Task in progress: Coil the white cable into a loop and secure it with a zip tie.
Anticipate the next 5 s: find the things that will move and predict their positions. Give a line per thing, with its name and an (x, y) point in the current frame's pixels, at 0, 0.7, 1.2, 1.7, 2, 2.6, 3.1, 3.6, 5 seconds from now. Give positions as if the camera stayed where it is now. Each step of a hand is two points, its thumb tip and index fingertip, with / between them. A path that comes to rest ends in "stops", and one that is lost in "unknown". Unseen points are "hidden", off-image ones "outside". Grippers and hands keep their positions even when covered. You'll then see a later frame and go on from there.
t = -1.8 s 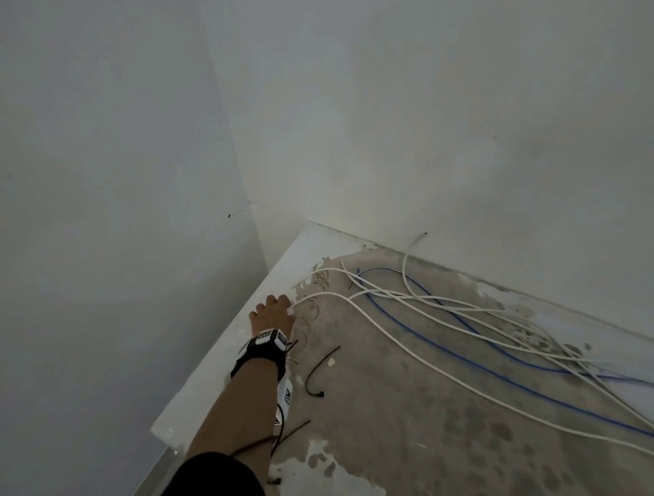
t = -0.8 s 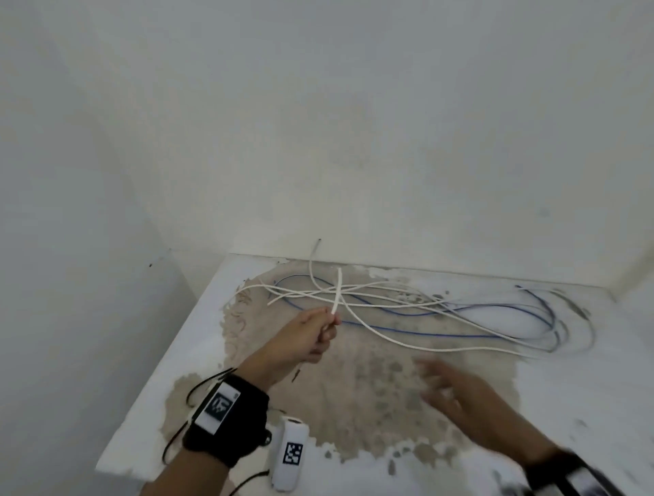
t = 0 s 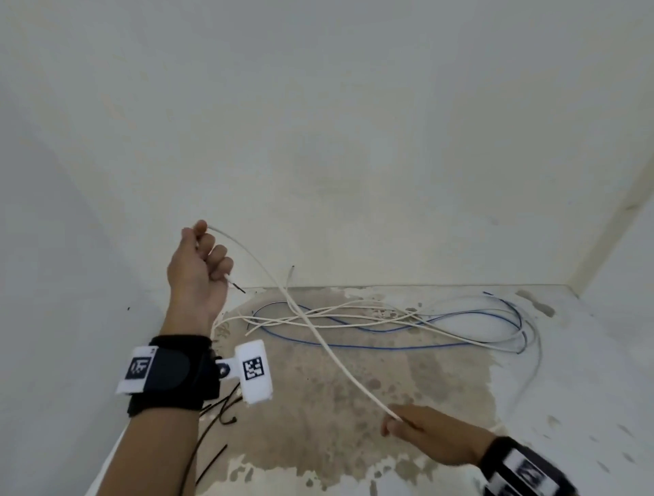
white cable: (332, 355) (416, 359) (436, 372) (437, 376) (415, 353) (408, 344) (436, 384) (453, 384) (432, 373)
left hand: (195, 230)/(212, 228) (399, 319)/(420, 336) (410, 325)/(414, 346) (418, 338)/(428, 358) (401, 318)/(395, 329) (405, 300)/(414, 317) (433, 339)/(461, 353) (421, 340)/(456, 346) (428, 321)/(443, 346)
right hand: (382, 416)/(382, 430) (450, 307)/(435, 300) (458, 307)/(441, 329) (479, 304)/(477, 330) (475, 326)/(473, 352) (434, 412)/(421, 404) (485, 324)/(482, 324) (485, 327)/(463, 351) (449, 406)/(450, 407)

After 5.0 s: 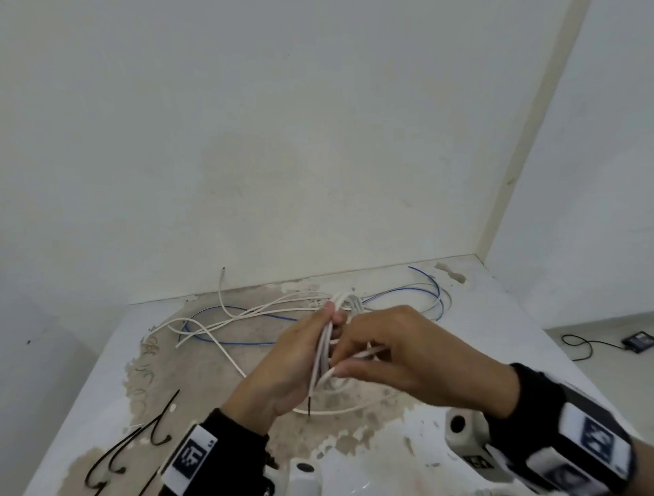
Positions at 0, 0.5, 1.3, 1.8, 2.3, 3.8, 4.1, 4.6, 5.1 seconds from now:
white cable: (329, 348) (358, 371) (266, 310) (350, 367) (276, 323) (305, 343) (349, 371) (340, 368) (360, 380)
left hand: (329, 301)/(343, 322) (344, 313)/(340, 334) (213, 278)/(226, 288) (340, 323)/(356, 352) (238, 288)/(254, 295) (284, 302)/(302, 322) (346, 337)/(354, 371) (324, 311)/(329, 346) (347, 310)/(353, 341)
right hand: (336, 374)/(340, 375) (376, 306)/(368, 331) (398, 358)/(403, 379) (350, 344)/(359, 344) (419, 340)/(414, 358) (366, 429)/(350, 426) (357, 357)/(368, 360) (422, 305)/(396, 298) (367, 323)/(344, 319)

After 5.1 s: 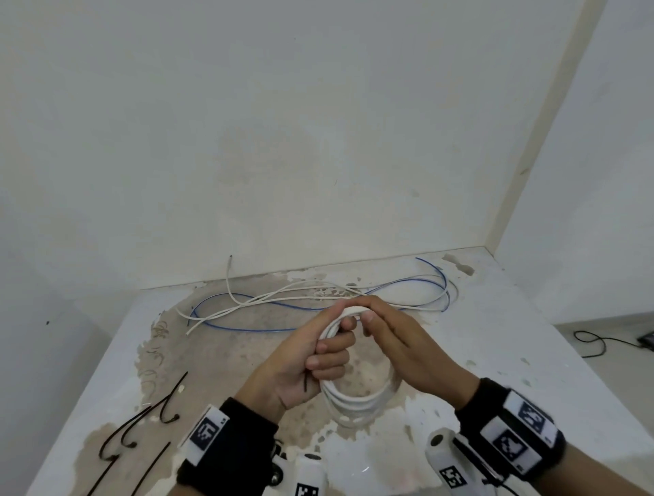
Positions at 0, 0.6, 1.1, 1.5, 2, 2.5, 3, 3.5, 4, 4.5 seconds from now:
white cable: (358, 366) (365, 324) (359, 344) (354, 336) (368, 345) (360, 329) (357, 334) (357, 329) (356, 330) (361, 330)
left hand: (346, 297)/(351, 328) (332, 287)/(337, 282) (343, 280)/(337, 325) (316, 282)/(324, 265) (357, 292)/(360, 308) (327, 273)/(347, 280) (319, 273)/(332, 289) (313, 272)/(329, 290) (325, 300)/(341, 261) (311, 278)/(336, 285)
right hand: (366, 310)/(344, 306) (401, 290)/(382, 277) (387, 298)/(369, 282) (375, 308)/(366, 281) (379, 304)/(372, 280) (395, 298)/(375, 284) (414, 285)/(399, 263) (386, 287)/(368, 268) (380, 296)/(368, 267) (401, 293)/(386, 270)

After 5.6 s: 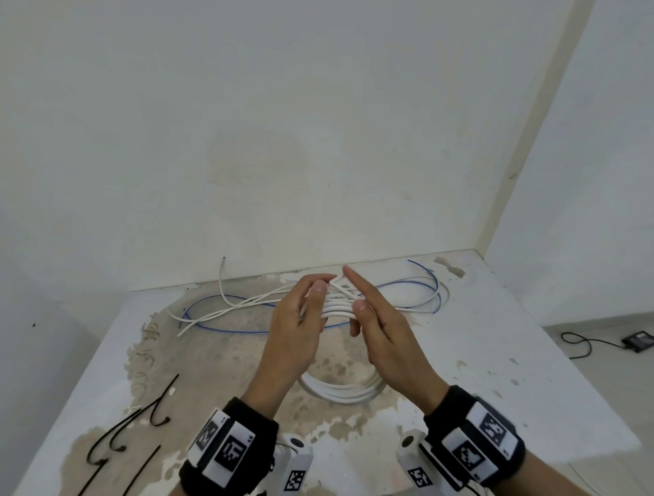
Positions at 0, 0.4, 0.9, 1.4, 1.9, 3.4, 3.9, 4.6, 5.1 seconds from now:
white cable: (342, 344) (343, 353) (342, 369) (307, 397) (299, 391) (338, 335) (337, 336) (361, 345) (375, 314)
black zip tie: (140, 470) (140, 470) (140, 470) (140, 470) (133, 473) (340, 336) (331, 318) (281, 342) (324, 451)
left hand: (320, 281)/(339, 282) (324, 294)/(325, 312) (326, 311)/(327, 322) (288, 341)/(296, 348) (132, 492)/(127, 483) (333, 344)/(339, 339) (333, 340)/(329, 340) (255, 348)/(270, 353) (336, 410)/(360, 426)
right hand: (360, 302)/(348, 268) (360, 309)/(341, 300) (345, 322)/(341, 342) (306, 345)/(308, 377) (302, 351)/(302, 381) (348, 332)/(343, 360) (343, 337)/(334, 335) (379, 311)/(361, 336) (408, 286)/(386, 306)

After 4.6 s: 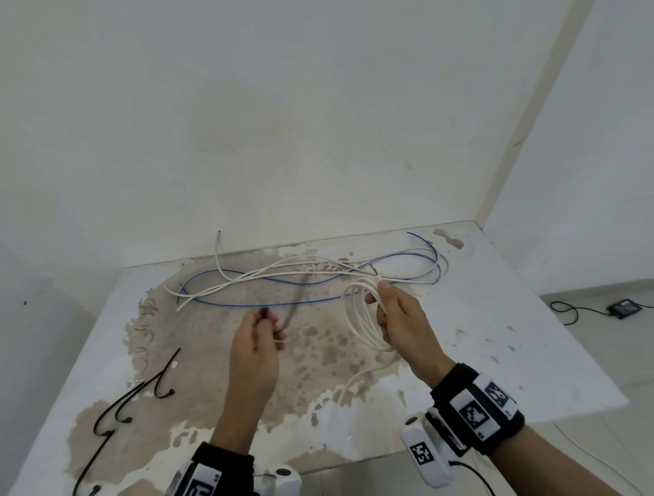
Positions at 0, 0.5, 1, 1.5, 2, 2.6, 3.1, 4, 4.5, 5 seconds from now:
white cable: (368, 315) (382, 284) (389, 301) (377, 320) (362, 328) (360, 329) (360, 338) (368, 328) (349, 273) (344, 272)
black zip tie: (290, 312) (335, 417) (315, 358) (275, 341) (298, 360) hidden hidden hidden (316, 334) (327, 329)
left hand: (260, 320)/(276, 325) (342, 379)/(366, 393) (317, 305)/(329, 303) (297, 284)/(318, 283) (321, 296)/(341, 284) (334, 300)/(350, 281) (335, 302)/(350, 289) (356, 285)/(361, 280) (305, 247)/(313, 277) (309, 240)/(320, 254)
right hand: (387, 281)/(368, 306) (417, 254)/(395, 275) (427, 266)/(407, 286) (406, 278)/(394, 300) (383, 285)/(376, 312) (384, 281)/(358, 277) (384, 284)/(359, 286) (380, 278)/(380, 274) (345, 337)/(353, 362) (340, 344)/(343, 353)

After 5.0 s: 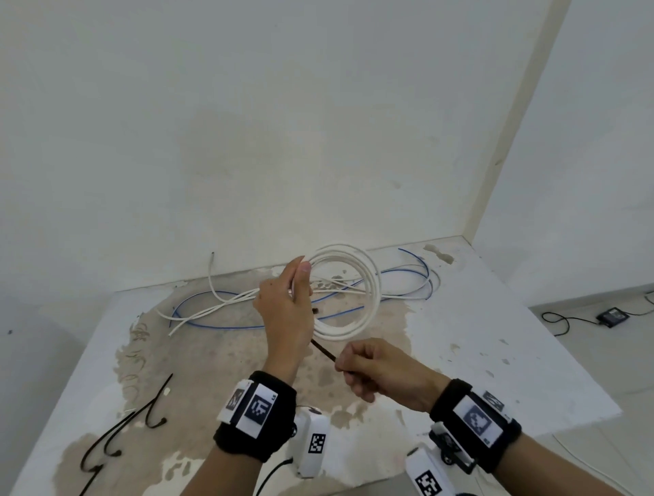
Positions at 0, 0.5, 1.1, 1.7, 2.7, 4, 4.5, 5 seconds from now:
white cable: (337, 291) (341, 303) (347, 334) (367, 360) (351, 334) (355, 346) stops
black zip tie: (323, 350) (368, 364) (389, 344) (386, 289) (349, 331) (358, 314) stops
left hand: (303, 262)/(314, 274) (306, 271)/(315, 264) (320, 299)/(331, 286) (345, 316)/(358, 309) (330, 311)/(335, 295) (347, 308)/(359, 297) (349, 315)/(356, 306) (346, 312)/(356, 306)
right hand: (336, 364)/(339, 373) (395, 380)/(384, 385) (403, 355)/(400, 364) (401, 316)/(390, 312) (352, 332)/(366, 359) (366, 311)/(368, 321) (361, 308)/(366, 316) (361, 312)/(363, 315)

